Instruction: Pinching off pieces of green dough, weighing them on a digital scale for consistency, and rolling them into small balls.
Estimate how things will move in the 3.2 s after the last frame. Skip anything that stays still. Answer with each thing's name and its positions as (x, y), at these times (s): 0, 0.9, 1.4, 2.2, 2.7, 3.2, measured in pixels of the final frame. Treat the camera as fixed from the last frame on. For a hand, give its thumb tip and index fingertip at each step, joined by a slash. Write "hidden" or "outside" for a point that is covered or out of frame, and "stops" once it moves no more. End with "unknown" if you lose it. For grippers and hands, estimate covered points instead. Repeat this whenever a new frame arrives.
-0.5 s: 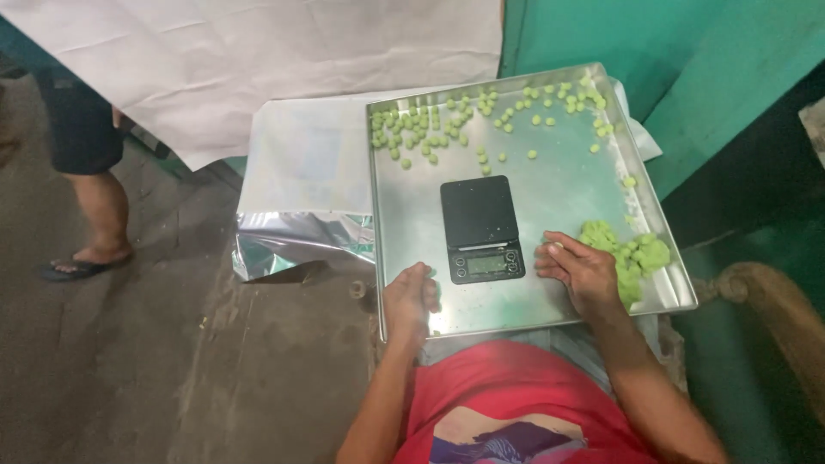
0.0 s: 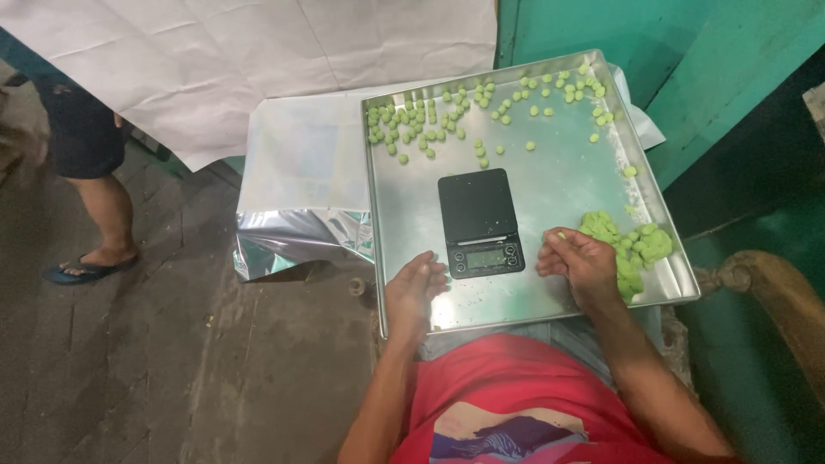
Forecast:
right hand: (552, 238)/(546, 234) (557, 236)/(551, 231) (549, 242)/(545, 233) (548, 240)/(544, 229) (539, 245)/(538, 230) (532, 252)/(535, 232)

